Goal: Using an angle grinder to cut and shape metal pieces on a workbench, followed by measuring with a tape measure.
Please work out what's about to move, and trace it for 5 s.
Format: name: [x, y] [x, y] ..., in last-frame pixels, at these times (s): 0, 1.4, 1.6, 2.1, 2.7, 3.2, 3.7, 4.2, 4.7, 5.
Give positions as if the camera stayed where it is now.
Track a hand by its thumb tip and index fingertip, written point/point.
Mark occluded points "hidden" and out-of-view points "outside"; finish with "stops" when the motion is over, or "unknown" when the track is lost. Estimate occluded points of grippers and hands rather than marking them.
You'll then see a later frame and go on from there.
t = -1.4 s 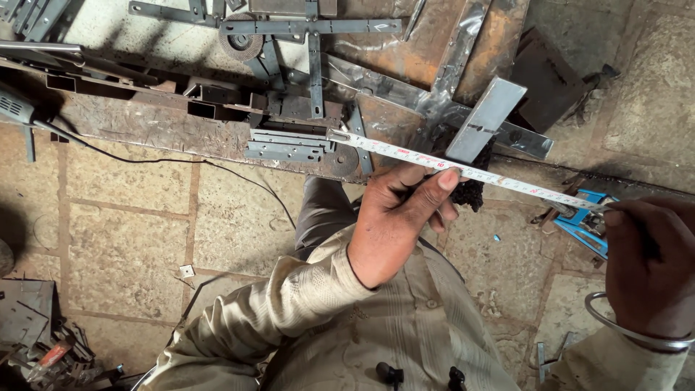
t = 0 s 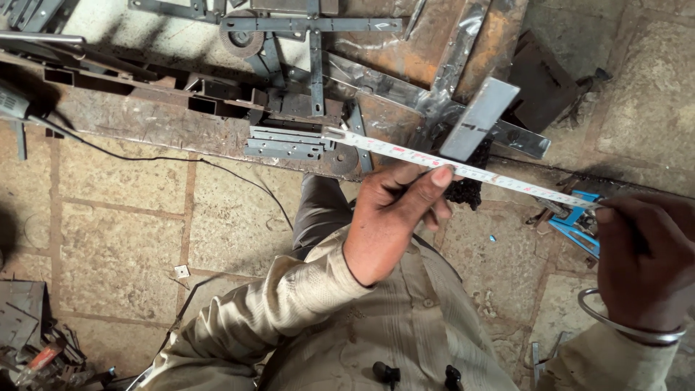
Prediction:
blue tape measure: [634, 230] [630, 223] [624, 224] [523, 213] [507, 207] [510, 204] [512, 203] [515, 204] [521, 193] [529, 198]
short grey slotted metal strip: [457, 147] [453, 149] [459, 148] [470, 155] [466, 156] [468, 157] [469, 160] [468, 160] [453, 160] [405, 159]
left hand: [441, 176]/[458, 182] [437, 177]/[454, 180] [442, 178]/[455, 182] [452, 180]/[464, 182] [452, 182]/[463, 187] [435, 181]/[460, 180] [437, 179]/[465, 180] [440, 179]/[469, 183] [433, 181]/[459, 167] [393, 173]/[411, 153]
right hand: [607, 219]/[607, 214] [611, 220]/[614, 213] [607, 223]/[606, 211] [483, 188]/[508, 175] [469, 184]/[487, 169] [471, 182]/[491, 166] [477, 182]/[496, 170] [478, 179]/[497, 169] [483, 171]/[500, 158] [510, 181]/[520, 185]

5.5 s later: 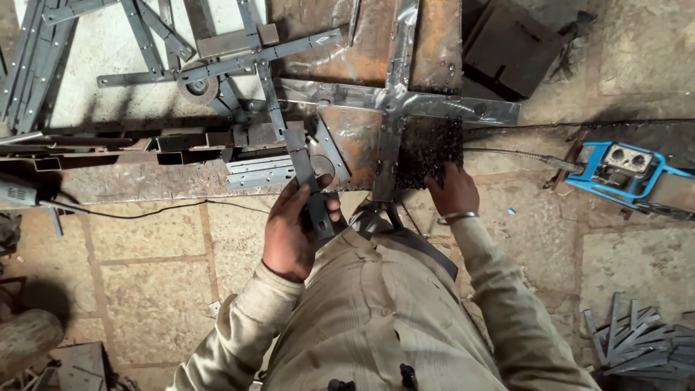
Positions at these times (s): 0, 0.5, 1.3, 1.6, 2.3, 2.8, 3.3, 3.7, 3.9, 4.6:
blue tape measure: [445, 178] [429, 159] [456, 180] [432, 198] [400, 242] [423, 184] [494, 110] [484, 110] stops
short grey slotted metal strip: [308, 182] [286, 204] [308, 165] [310, 161] [335, 149] [328, 143] stops
left hand: [302, 188]/[317, 176] [282, 209]/[295, 196] [304, 172]/[317, 164] [301, 166]/[315, 163] [338, 168]/[330, 145] [409, 180]/[406, 180] [380, 90]/[376, 75] [400, 108]/[399, 101] stops
right hand: [425, 180]/[444, 167] [418, 165]/[432, 142] [444, 176]/[460, 168] [441, 185]/[438, 185] [414, 226]/[404, 228] [412, 184]/[422, 166] [493, 133]/[493, 130] [487, 129]/[487, 128] stops

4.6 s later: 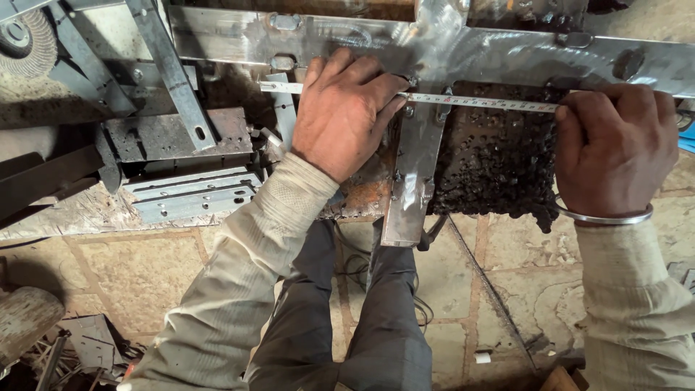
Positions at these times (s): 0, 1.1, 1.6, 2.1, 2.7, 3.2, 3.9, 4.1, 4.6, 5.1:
blue tape measure: [584, 117] [583, 123] [584, 125] [519, 267] [422, 190] [469, 195] [459, 163] stops
short grey slotted metal strip: [288, 130] [288, 130] [288, 130] [288, 130] [288, 130] [288, 130] [282, 114] [291, 104] [400, 138] [402, 126]
left hand: [400, 101]/[398, 84] [402, 106]/[399, 89] [403, 108]/[400, 93] [393, 267]/[390, 250] [264, 372]/[236, 322] [194, 282]/[182, 244] [152, 208]/[153, 183] [152, 225]/[146, 198] [138, 231]/[133, 206] [141, 230]/[143, 203]
right hand: [578, 125]/[579, 122] [571, 127]/[574, 122] [567, 126]/[571, 124] [493, 251]/[488, 249] [398, 196]/[419, 164] [449, 193]/[473, 165] [256, 184]/[281, 177] [261, 155]/[284, 147] [361, 190]/[370, 186] [361, 195]/[384, 174]

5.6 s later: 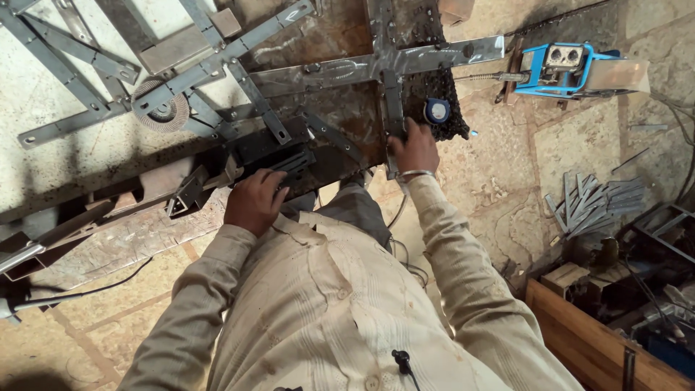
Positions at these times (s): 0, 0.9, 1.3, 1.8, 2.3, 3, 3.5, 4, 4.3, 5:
short grey slotted metal strip: [393, 111] [390, 102] [393, 92] [392, 101] [392, 102] [392, 99] [392, 94] [375, 124] [345, 117] [340, 114]
left hand: [285, 189]/[283, 175] [287, 188]/[282, 174] [283, 189]/[278, 176] [284, 189]/[279, 175] [283, 189]/[278, 175] [281, 191]/[276, 176] [282, 194]/[275, 180] [269, 188]/[267, 174] [268, 195]/[267, 174] [268, 193]/[269, 182]
right hand: [390, 143]/[410, 117] [384, 111]/[399, 109] [389, 102]/[403, 103] [390, 105]/[398, 99] [384, 113]/[399, 114] [381, 110]/[402, 111] [391, 104]/[397, 105] [375, 138]/[381, 131] [351, 131]/[356, 123] [302, 182]/[298, 177]

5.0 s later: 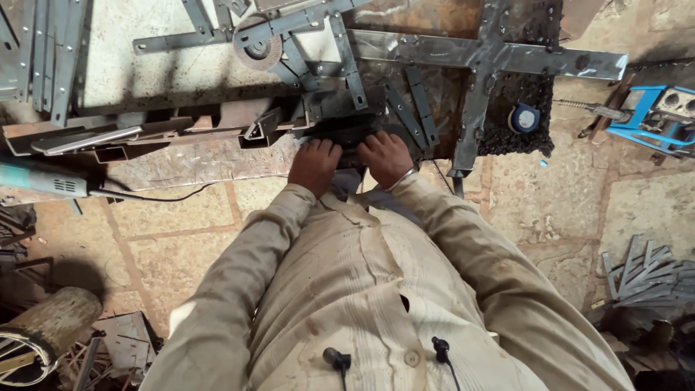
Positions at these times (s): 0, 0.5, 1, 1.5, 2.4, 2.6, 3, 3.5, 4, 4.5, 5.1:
short grey slotted metal strip: [350, 141] [464, 124] [474, 99] [482, 95] [475, 103] [475, 102] [483, 89] [510, 111] [455, 151] [435, 163] [482, 118]
left hand: [332, 159]/[336, 148] [357, 165]/[357, 144] [355, 163]/[355, 143] [347, 164]/[345, 146] [347, 160]/[344, 145] [346, 161]/[344, 145] [344, 160]/[340, 145] [343, 161]/[338, 147] [448, 138]/[442, 114] [447, 116]/[446, 119] [394, 158]/[382, 136]
right hand: [367, 158]/[364, 152] [464, 138]/[472, 135] [467, 129]/[480, 118] [469, 111]/[492, 101] [469, 101]/[489, 101] [468, 104]/[489, 105] [473, 94]/[492, 96] [513, 116]/[506, 109] [457, 164]/[449, 144] [441, 177]/[435, 164] [475, 130]/[494, 119]

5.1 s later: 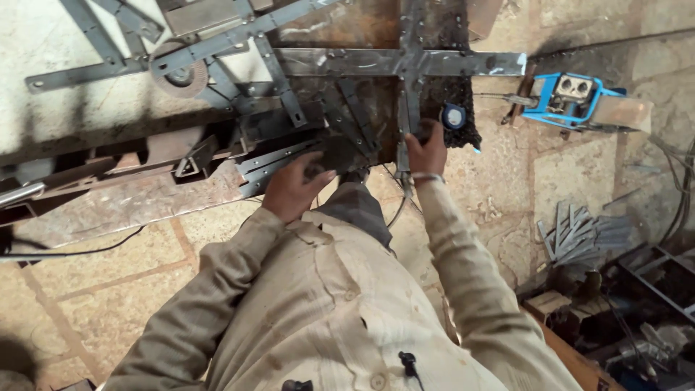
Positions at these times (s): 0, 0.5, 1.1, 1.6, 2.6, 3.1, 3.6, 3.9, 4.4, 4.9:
short grey slotted metal strip: [413, 122] [413, 100] [418, 102] [382, 135] [362, 128] stops
short grey slotted metal strip: hidden hidden hidden [282, 163] [335, 148] [412, 122] [408, 114] [413, 109] stops
left hand: [333, 175]/[319, 153] [321, 179]/[313, 165] [294, 198]/[281, 184] [291, 178]/[290, 162] [356, 173]/[350, 171] [309, 191]/[294, 174] [286, 186]/[283, 183] stops
right hand: [409, 134]/[424, 122] [407, 112]/[422, 105] [409, 103]/[425, 103] [380, 153]/[392, 147] [365, 191]/[365, 179] [403, 129]/[416, 125] [406, 117]/[416, 114] [406, 118]/[420, 115] stops

